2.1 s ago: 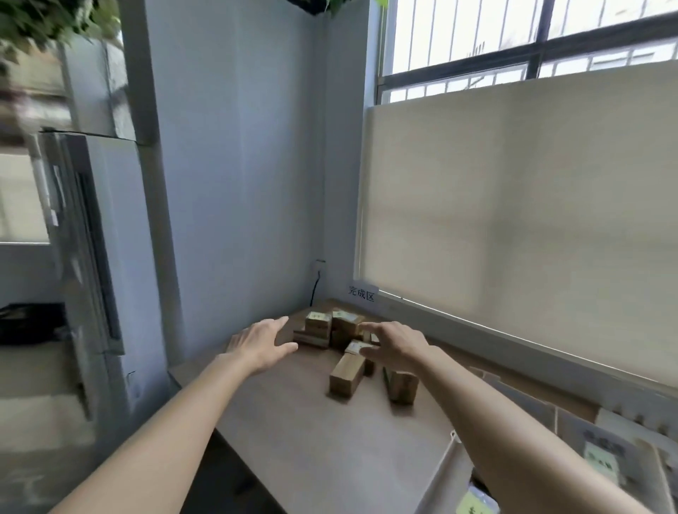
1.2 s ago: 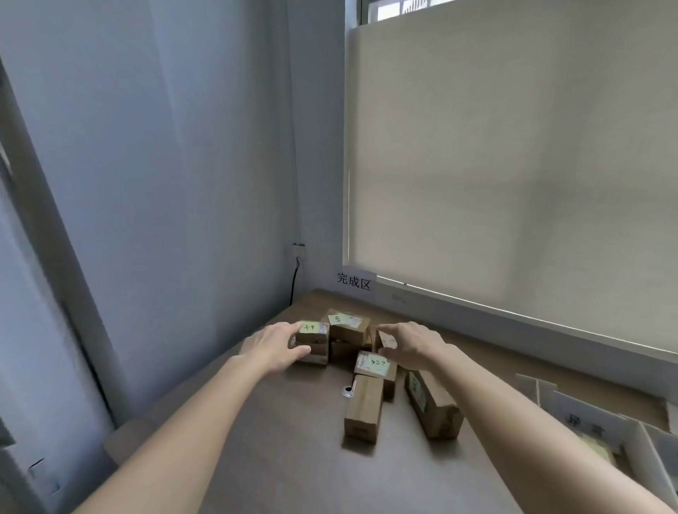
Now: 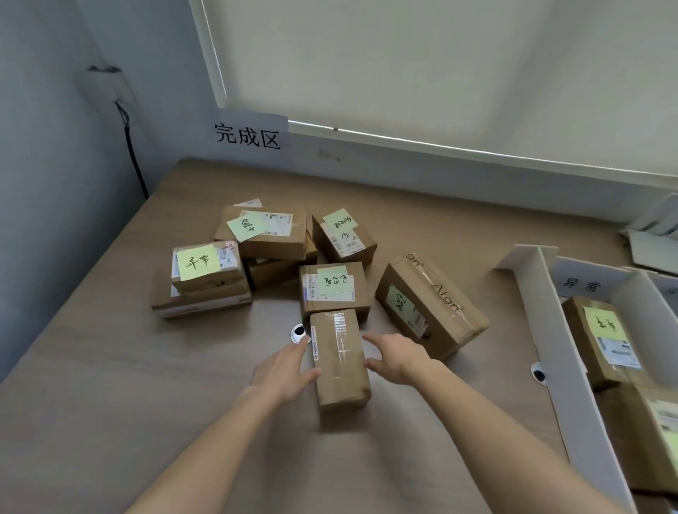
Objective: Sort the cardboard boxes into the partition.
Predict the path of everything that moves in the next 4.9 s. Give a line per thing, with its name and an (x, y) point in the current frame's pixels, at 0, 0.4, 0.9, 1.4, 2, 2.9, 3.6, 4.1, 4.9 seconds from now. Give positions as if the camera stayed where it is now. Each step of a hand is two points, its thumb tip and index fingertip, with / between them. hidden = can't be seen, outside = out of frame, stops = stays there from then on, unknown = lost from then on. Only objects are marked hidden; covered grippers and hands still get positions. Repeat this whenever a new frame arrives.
taped cardboard box with green note: (339, 358) (342, 359) (338, 354) (352, 398) hidden hidden hidden hidden outside
left hand: (320, 367)/(307, 333) (330, 361)/(315, 335) (333, 360)/(318, 327) (329, 361)/(301, 352) unknown
right hand: (363, 359)/(360, 332) (360, 358)/(364, 339) (363, 365)/(360, 349) (377, 355)/(402, 344) unknown

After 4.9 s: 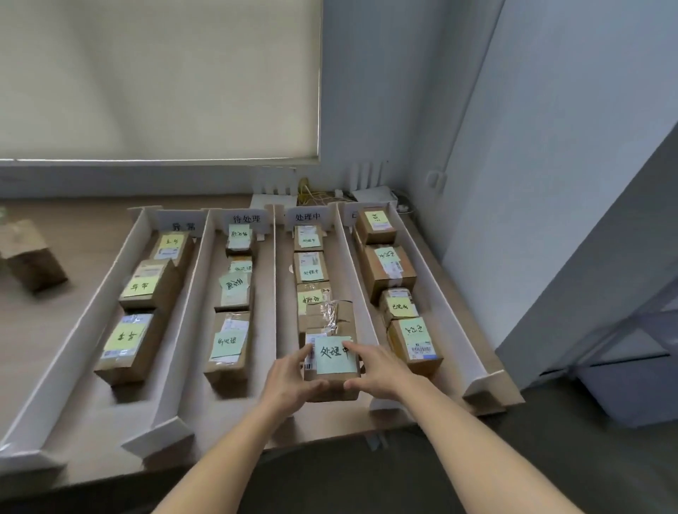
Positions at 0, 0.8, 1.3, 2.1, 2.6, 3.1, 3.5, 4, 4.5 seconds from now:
taped cardboard box with green note: (331, 350) (330, 369) stops
left hand: (331, 383)/(311, 342) (336, 393)/(316, 363) (330, 393)/(312, 363) (327, 396)/(311, 362) (275, 341)/(261, 314) outside unknown
right hand: (344, 384)/(346, 338) (346, 396)/(341, 359) (340, 399)/(336, 363) (340, 399)/(334, 361) (312, 343)/(308, 321) outside outside outside outside

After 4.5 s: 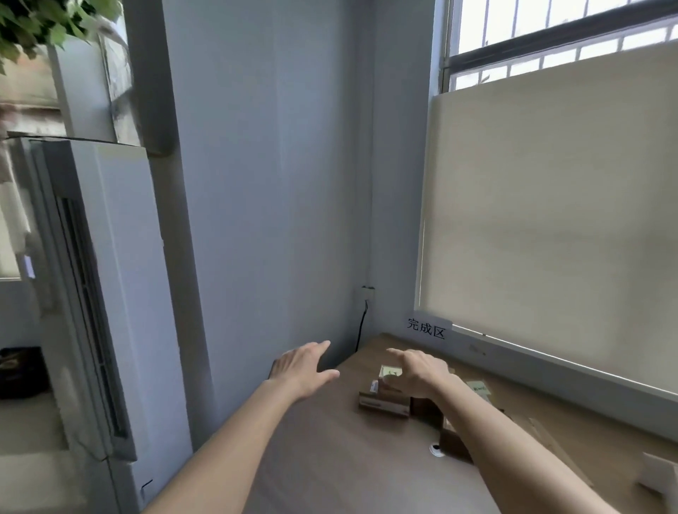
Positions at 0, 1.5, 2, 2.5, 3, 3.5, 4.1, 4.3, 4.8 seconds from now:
small cardboard box with yellow note: (392, 378) (392, 378) (397, 379) (391, 381) (411, 356) (485, 364) outside hidden hidden
left hand: (338, 368)/(327, 336) (375, 362)/(380, 351) (385, 374)/(391, 366) (378, 385)/(388, 372) (397, 362)/(406, 347) (461, 376)/(479, 348) outside unknown
right hand: (385, 377)/(387, 345) (378, 375)/(396, 366) (382, 380)/(401, 373) (382, 387)/(397, 374) (401, 366)/(418, 351) (472, 386)/(498, 357) outside unknown

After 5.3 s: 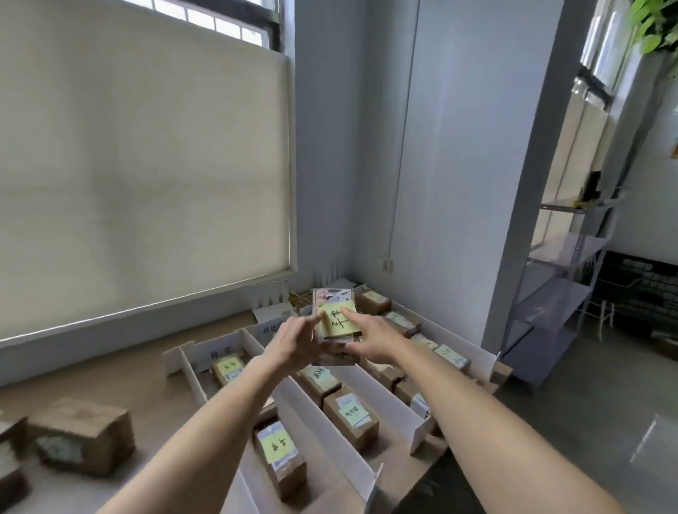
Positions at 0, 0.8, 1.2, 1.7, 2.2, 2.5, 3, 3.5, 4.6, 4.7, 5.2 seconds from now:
small cardboard box with yellow note: (336, 316) (301, 386) (303, 414) (310, 470) (307, 496) stops
left hand: (343, 342)/(327, 310) (313, 400)/(290, 381) (313, 429)/(288, 406) (323, 482)/(294, 462) (319, 512)/(292, 486) (315, 513)/(291, 484) (285, 477)/(261, 461) (165, 465)/(121, 451) unknown
right hand: (345, 345)/(342, 304) (321, 399)/(301, 367) (323, 427)/(304, 396) (329, 479)/(310, 451) (326, 507)/(306, 478) (323, 508)/(304, 476) (310, 472)/(295, 445) (208, 438)/(186, 410) outside outside outside

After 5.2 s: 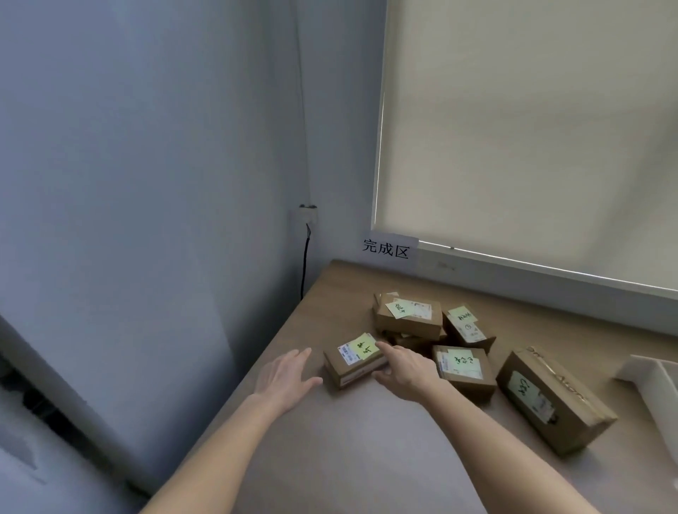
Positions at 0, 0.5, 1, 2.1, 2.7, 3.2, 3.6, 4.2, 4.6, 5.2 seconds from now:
flat cardboard box with yellow note: (356, 358) (356, 358) (361, 361) (355, 368) (440, 317) outside hidden hidden hidden outside
left hand: (322, 375)/(307, 342) (321, 352)/(318, 332) (335, 359)/(336, 338) (341, 391)/(346, 360) (409, 347)/(419, 305) outside unknown
right hand: (373, 370)/(376, 341) (354, 357)/(363, 338) (350, 367)/(360, 352) (352, 388)/(363, 365) (425, 350)/(450, 317) unknown

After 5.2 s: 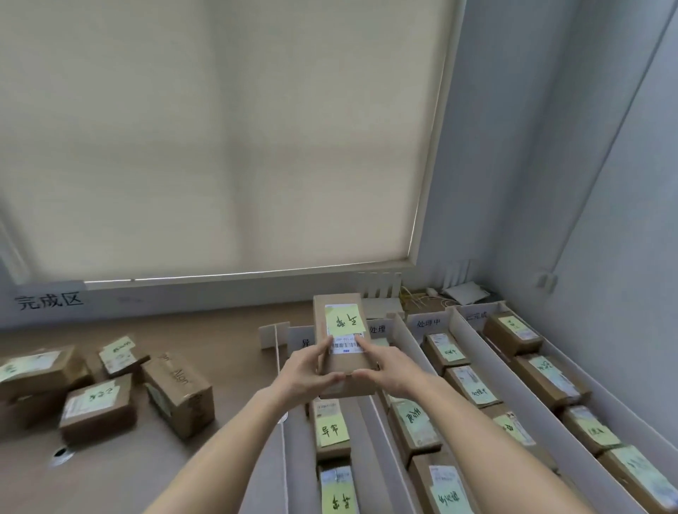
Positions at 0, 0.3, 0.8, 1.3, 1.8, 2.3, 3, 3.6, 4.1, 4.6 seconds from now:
flat cardboard box with yellow note: (343, 341) (338, 336) (320, 341) (316, 361) stops
left hand: (342, 375)/(329, 334) (343, 362)/(328, 330) (322, 362)/(311, 335) (319, 380)/(308, 357) (320, 383)/(311, 360) (307, 360)/(296, 337) (57, 388)/(22, 340) outside outside outside
right hand: (352, 372)/(355, 332) (352, 358)/(352, 327) (329, 357)/(330, 333) (323, 377)/(324, 355) (324, 381)/(326, 358) (328, 361)/(327, 338) (133, 375)/(129, 327) outside outside outside

